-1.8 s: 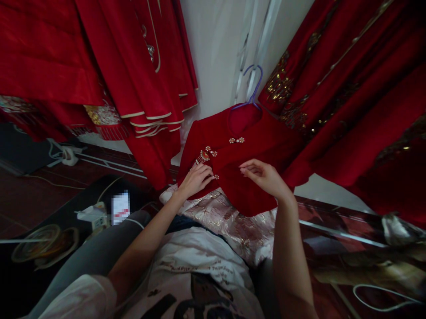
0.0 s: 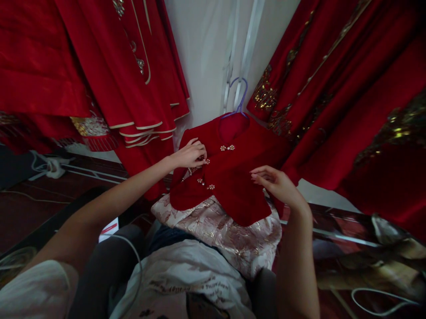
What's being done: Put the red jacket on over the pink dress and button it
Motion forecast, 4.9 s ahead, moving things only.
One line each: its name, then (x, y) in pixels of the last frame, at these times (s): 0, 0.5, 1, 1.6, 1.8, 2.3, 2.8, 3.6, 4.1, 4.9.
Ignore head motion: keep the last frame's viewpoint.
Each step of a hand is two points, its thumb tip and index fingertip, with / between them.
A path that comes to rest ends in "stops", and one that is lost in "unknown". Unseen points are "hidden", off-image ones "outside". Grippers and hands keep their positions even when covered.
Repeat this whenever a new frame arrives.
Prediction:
red jacket with flower buttons: (230, 167) (230, 167) (231, 167) (230, 167) (229, 168) (229, 169) (227, 169) (219, 137) (221, 147) (170, 177)
pink brocade dress: (220, 226) (220, 226) (220, 226) (220, 226) (220, 226) (220, 226) (220, 226) (220, 226) (220, 205) (222, 206)
left hand: (205, 162)/(205, 161) (205, 162)/(205, 162) (206, 159)/(205, 161) (203, 163)/(204, 162) (204, 161)/(205, 159) (226, 154)/(228, 145) (230, 149)/(230, 150) (184, 126)/(185, 121) (184, 128)/(186, 142) (187, 149)/(183, 160)
right hand: (253, 176)/(251, 175) (261, 177)/(260, 174) (265, 178)/(263, 175) (266, 178)/(264, 175) (266, 179)/(264, 175) (262, 179)/(260, 176) (255, 179)/(254, 176) (256, 137)/(270, 133) (285, 131)/(281, 154) (272, 167)/(275, 173)

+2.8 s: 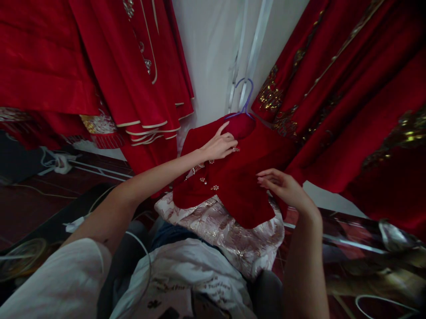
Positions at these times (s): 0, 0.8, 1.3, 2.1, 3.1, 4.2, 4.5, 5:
red jacket with flower buttons: (233, 168) (226, 136) (228, 146) (179, 175) stops
pink brocade dress: (223, 226) (223, 226) (224, 204) (225, 205) (231, 213) stops
left hand: (235, 149)/(235, 150) (189, 125)/(190, 120) (189, 127)/(191, 141) (191, 148)/(187, 158) (225, 168)/(222, 169) (247, 177)/(242, 178) (247, 176)/(244, 178) (247, 172)/(246, 174)
right hand: (259, 179)/(258, 176) (261, 138)/(276, 133) (291, 132)/(287, 155) (277, 168)/(279, 174) unknown

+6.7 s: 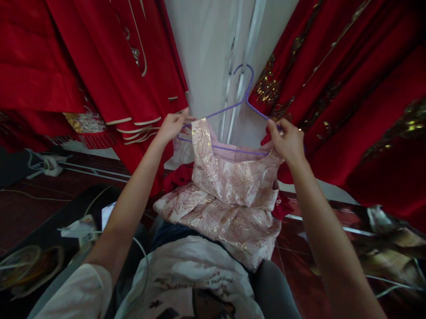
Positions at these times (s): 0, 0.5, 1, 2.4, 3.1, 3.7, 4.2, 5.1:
red jacket with flower buttons: (180, 177) (178, 180) (182, 169) (210, 151) (212, 148) (222, 145) (222, 148) (234, 155)
pink brocade dress: (228, 200) (226, 198) (228, 201) (222, 225) stops
right hand: (269, 120)/(272, 131) (274, 118)/(276, 133) (275, 118)/(274, 131) (252, 139)/(253, 140) (281, 127)/(280, 118) (306, 157)/(299, 142) (304, 155)/(298, 148) (236, 159)/(241, 141)

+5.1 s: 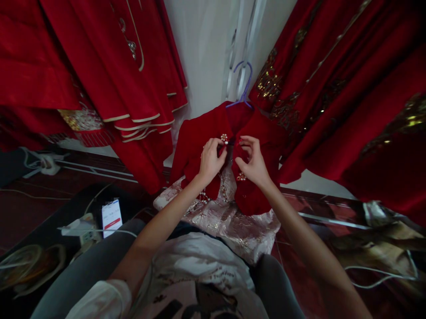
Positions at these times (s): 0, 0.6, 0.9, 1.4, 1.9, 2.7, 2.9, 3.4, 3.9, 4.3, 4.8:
left hand: (225, 149)/(225, 146) (228, 143)/(228, 142) (229, 145)/(230, 142) (232, 146)/(233, 143) (234, 147)/(235, 146) (215, 160)/(221, 167) (214, 162)/(215, 169) (215, 159)/(206, 152) (212, 156)/(206, 149) (213, 158)/(207, 150) (212, 154)/(211, 150)
right hand: (237, 157)/(242, 138) (241, 144)/(238, 137) (239, 141)/(237, 138) (237, 143)/(235, 139) (236, 146)/(232, 135) (235, 172)/(234, 168) (219, 172)/(225, 166) (222, 166)/(228, 160) (217, 153)/(219, 148) stops

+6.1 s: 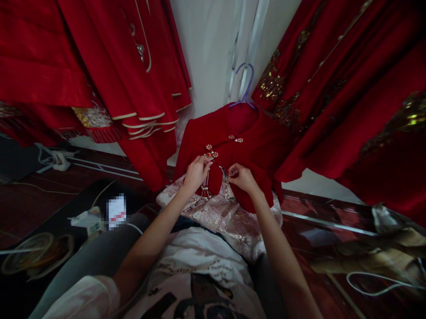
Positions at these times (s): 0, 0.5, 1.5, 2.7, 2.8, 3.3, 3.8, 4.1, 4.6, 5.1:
left hand: (211, 163)/(211, 163) (214, 165)/(215, 166) (210, 167)/(212, 165) (209, 166)/(211, 163) (207, 165)/(210, 162) (213, 166)/(212, 164) (213, 165)/(215, 165) (210, 156)/(213, 149) (214, 151)/(215, 152) (237, 142)/(237, 137)
right hand: (229, 178)/(229, 173) (220, 165)/(220, 159) (217, 167)/(213, 161) (217, 163)/(213, 159) (220, 163)/(217, 161) (226, 165)/(222, 165) (233, 163)/(229, 161) (240, 160)/(236, 158) stops

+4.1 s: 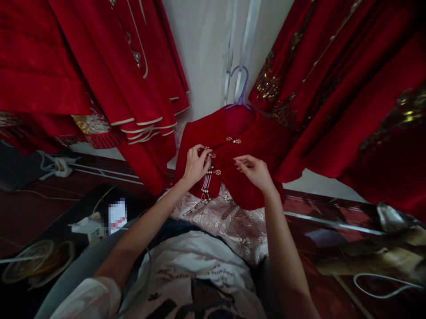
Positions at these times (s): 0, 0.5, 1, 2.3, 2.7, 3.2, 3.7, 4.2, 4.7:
red jacket with flower buttons: (232, 155) (232, 156) (233, 157) (233, 155) (233, 131) (235, 130) (231, 141) (180, 174) (180, 174)
pink brocade dress: (224, 217) (224, 217) (224, 217) (224, 217) (224, 217) (224, 217) (225, 195) (227, 194) (225, 202)
left hand: (209, 159)/(212, 152) (212, 154)/(214, 154) (235, 144)/(235, 139) (228, 135)/(234, 125) (191, 123)/(191, 116) (190, 123)/(189, 123) unknown
right hand: (238, 162)/(234, 160) (238, 162)/(234, 161) (239, 162)/(236, 161) (231, 120)/(238, 114) (258, 127)/(271, 129) (268, 123)/(277, 128) (277, 130)/(284, 140) (290, 148)/(286, 149) (270, 163)/(269, 160)

